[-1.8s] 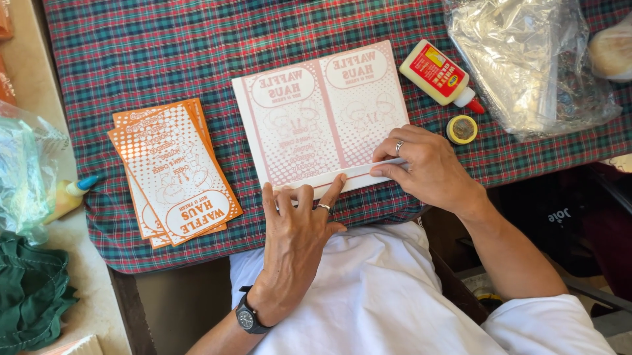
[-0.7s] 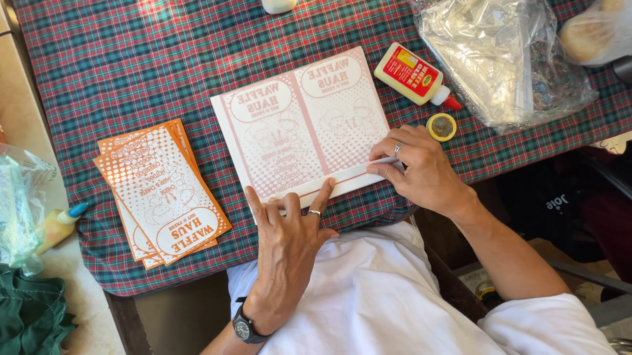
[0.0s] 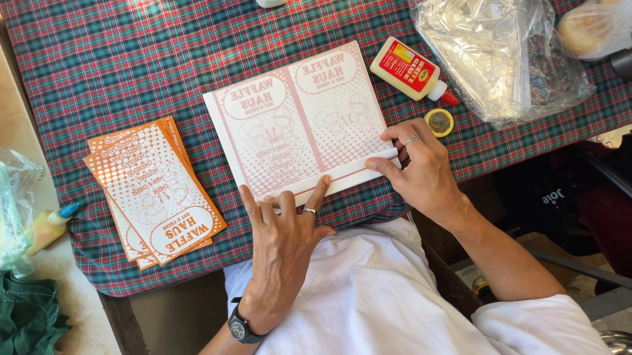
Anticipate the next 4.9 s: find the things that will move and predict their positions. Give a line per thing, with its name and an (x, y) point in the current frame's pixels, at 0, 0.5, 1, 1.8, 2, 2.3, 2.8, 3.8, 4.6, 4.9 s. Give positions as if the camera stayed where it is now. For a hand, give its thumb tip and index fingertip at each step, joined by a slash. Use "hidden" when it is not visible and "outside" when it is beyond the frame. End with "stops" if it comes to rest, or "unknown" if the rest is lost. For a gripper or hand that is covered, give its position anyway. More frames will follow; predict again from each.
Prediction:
Waffle Haus printed paper bag sheet: (298, 128) (299, 127) (297, 129) (293, 132) (292, 134) (289, 133) (289, 135) stops
small round yellow cap: (438, 122) (438, 122) (426, 128) (336, 181) (386, 159) (342, 177) (306, 200) (269, 209) (218, 204) (273, 208)
left hand: (333, 233)/(328, 175) (332, 234)/(329, 176) (330, 231)/(323, 175) (326, 232)/(320, 177) (325, 231)/(319, 177) (324, 235)/(301, 187) (318, 235)/(282, 194) (284, 215)/(275, 209) (226, 214)/(238, 210) (278, 219)/(283, 215)
right hand: (369, 162)/(384, 139) (395, 145)/(396, 138) (412, 135)/(423, 128) (331, 195)/(330, 178) (377, 166)/(382, 155) (336, 187)/(334, 173) (301, 211)/(291, 192) (316, 203)/(310, 191) stops

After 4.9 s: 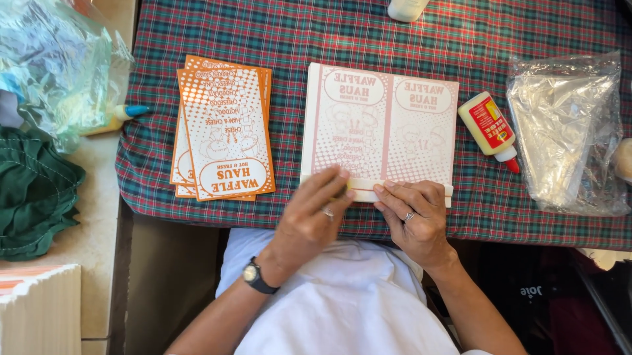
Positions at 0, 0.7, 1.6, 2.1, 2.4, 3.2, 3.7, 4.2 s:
Waffle Haus printed paper bag sheet: (380, 130) (380, 130) (380, 139) (367, 117) (370, 111) (371, 111) (368, 116) (367, 117)
small round yellow cap: (345, 183) (273, 148) (274, 152) stops
left hand: (345, 195)/(352, 193) (306, 178)/(303, 184) (320, 186)/(332, 173) (366, 189)/(371, 188) (368, 190)/(370, 189) (408, 179)/(400, 181) stops
right hand: (375, 199)/(374, 188) (371, 200)/(375, 187) (387, 189)/(384, 195) (422, 177)/(418, 177) (425, 180)/(420, 183) (429, 183)/(431, 174) (427, 180)/(427, 185) (423, 182)/(428, 186)

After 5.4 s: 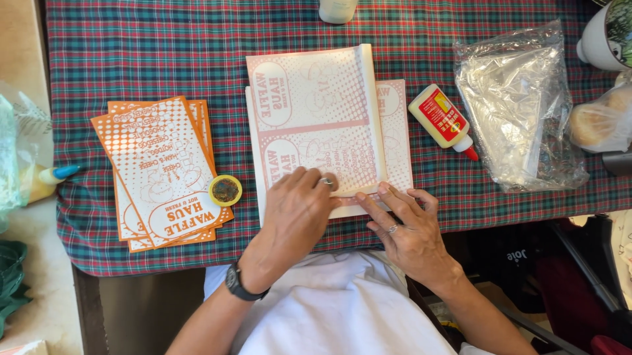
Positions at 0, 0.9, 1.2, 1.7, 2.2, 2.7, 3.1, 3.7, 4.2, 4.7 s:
Waffle Haus printed paper bag sheet: (315, 126) (319, 126) (323, 123) (326, 121) (327, 122) (324, 122) (327, 124) (326, 120) (323, 119) (320, 120)
small round yellow cap: (225, 190) (225, 190) (225, 190) (225, 190) (234, 184) (310, 189) (324, 191) (319, 187) (341, 188) (353, 190)
orange Waffle Haus paper bag: (161, 171) (161, 171) (161, 171) (161, 171) (161, 171) (162, 172) (148, 169) stops
left hand: (339, 199)/(332, 190) (285, 195)/(273, 206) (284, 187)/(270, 200) (272, 185)/(268, 192) (247, 191)/(239, 176) (304, 213)/(316, 187) (326, 207)/(333, 188) (321, 203)/(326, 185) (338, 203)/(349, 188) (363, 208)/(362, 193)
right hand: (369, 220)/(361, 200) (356, 222)/(346, 199) (352, 225)/(346, 197) (351, 224)/(347, 193) (353, 223)/(348, 194) (351, 224)/(348, 195) (353, 224)/(350, 196) (358, 223)/(369, 185) stops

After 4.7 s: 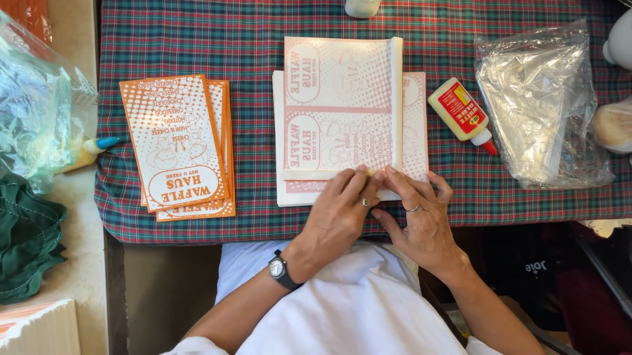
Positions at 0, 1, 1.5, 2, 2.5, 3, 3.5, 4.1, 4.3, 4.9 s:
Waffle Haus printed paper bag sheet: (342, 109) (353, 110) (353, 110) (337, 127) (332, 133) (326, 171) (322, 223) (322, 226) (328, 230) (331, 244)
small round yellow cap: (370, 175) (373, 185) (413, 190) (426, 177) (400, 64) (434, 123) stops
left hand: (378, 195)/(379, 180) (361, 206)/(346, 173) (361, 203)/(348, 171) (373, 214)/(380, 198) (363, 205)/(377, 204) (380, 221)/(380, 218) (341, 204)/(342, 176) (331, 202)/(335, 191) (331, 203)/(336, 197) (307, 193)/(311, 193)
right hand: (373, 210)/(388, 169) (351, 193)/(361, 183) (385, 196)/(394, 182) (400, 178)/(415, 163) (377, 71)/(390, 63) (400, 150)/(395, 152) (375, 209)/(362, 197) (374, 211)/(361, 194) (370, 244)/(375, 226) (390, 248)/(393, 240)

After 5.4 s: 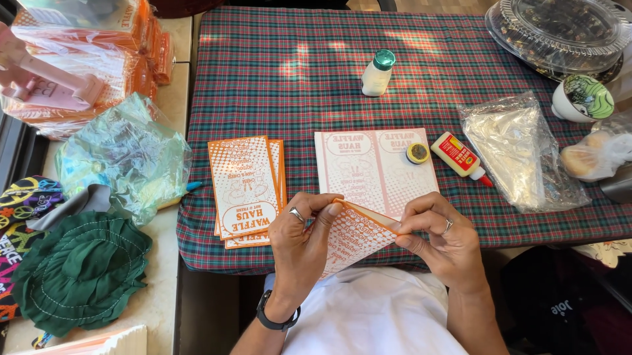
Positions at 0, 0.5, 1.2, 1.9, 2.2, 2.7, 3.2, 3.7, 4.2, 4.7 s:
Waffle Haus printed paper bag sheet: (351, 235) (353, 234) (391, 205) (356, 177) stops
small round yellow cap: (418, 153) (418, 153) (418, 153) (418, 153) (418, 153) (418, 153) (418, 153) (415, 157) (384, 206) (400, 201)
left hand: (336, 205)/(337, 201) (341, 214)/(343, 204) (369, 188)/(371, 180) (339, 225)/(343, 225) (334, 225)/(340, 221) (327, 223)/(336, 226) (338, 216)/(340, 217) stops
right hand: (398, 238)/(399, 232) (399, 232)/(398, 228) (419, 218)/(438, 182) (382, 220)/(378, 224) (379, 220)/(374, 222) (379, 223)/(376, 221) (379, 216)/(375, 215) (412, 168)/(419, 162) (374, 220)/(376, 205) (396, 217)/(403, 199)

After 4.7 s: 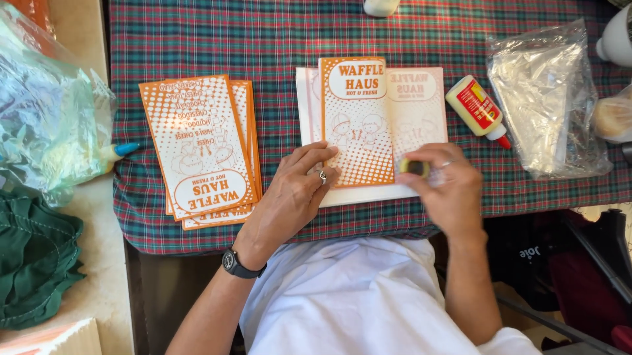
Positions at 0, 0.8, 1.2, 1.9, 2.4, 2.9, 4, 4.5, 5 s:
Waffle Haus printed paper bag sheet: (357, 122) (355, 124) (351, 122) (403, 108) (339, 122) (338, 118) (174, 142) stops
small round yellow cap: (414, 168) (390, 66) (362, 175) (427, 165) (365, 181) (469, 155) hidden hidden (462, 160)
stack of pale pink printed sheets: (403, 130) (403, 130) (403, 130) (403, 130) (403, 130) (403, 130) (403, 130) (403, 130) (352, 141)
left hand: (332, 178)/(336, 180) (330, 178)/(358, 171) (332, 182)/(341, 144) (331, 181)/(345, 180) (323, 175)/(344, 167) (322, 169)/(339, 168) (133, 86)/(129, 87) (282, 172)/(256, 117) (298, 207)/(272, 161)
right hand: (398, 177)/(409, 156) (369, 71)/(385, 54) (344, 179)/(350, 165) (413, 175)/(418, 157) (352, 189)/(352, 171) (457, 160)/(464, 141) (407, 200)/(398, 177) (401, 158)/(406, 121) (330, 121)/(338, 65)

